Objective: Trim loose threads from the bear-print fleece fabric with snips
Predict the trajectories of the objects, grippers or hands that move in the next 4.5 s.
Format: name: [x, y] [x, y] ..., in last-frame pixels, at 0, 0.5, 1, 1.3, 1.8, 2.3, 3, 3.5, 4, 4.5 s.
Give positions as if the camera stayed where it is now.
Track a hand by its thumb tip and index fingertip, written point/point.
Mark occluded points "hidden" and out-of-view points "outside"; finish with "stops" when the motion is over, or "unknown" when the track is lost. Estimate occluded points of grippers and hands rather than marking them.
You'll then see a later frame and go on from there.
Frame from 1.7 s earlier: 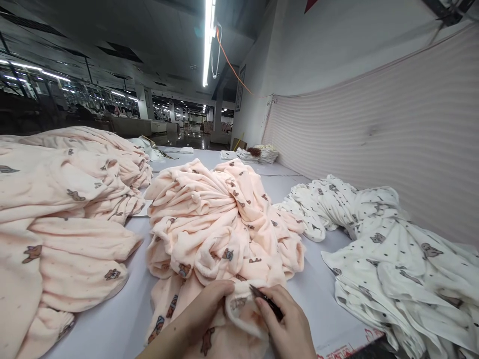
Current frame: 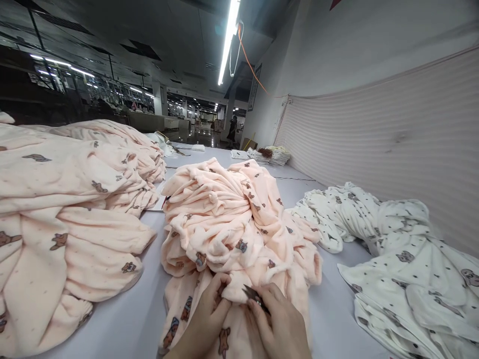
black thread snips: [256, 298] [264, 293] [260, 292] [262, 302] [229, 349] [248, 330] [247, 336] [252, 320] [211, 358] [228, 321]
pink bear-print fleece garment: [237, 319] [234, 318] [233, 319] [233, 324] [230, 319] [225, 331] [226, 334] [225, 335] [221, 322] [216, 322]
left hand: [234, 295]/[237, 290] [234, 273]/[245, 283] unknown
right hand: [256, 303]/[251, 292] [256, 290]/[255, 286] [255, 294]/[251, 284] [256, 304]/[253, 292] [218, 355]/[222, 326] [241, 330]/[238, 333] [245, 334]/[242, 317] [243, 320]/[237, 311] [213, 353]/[214, 333] [230, 328]/[221, 318]

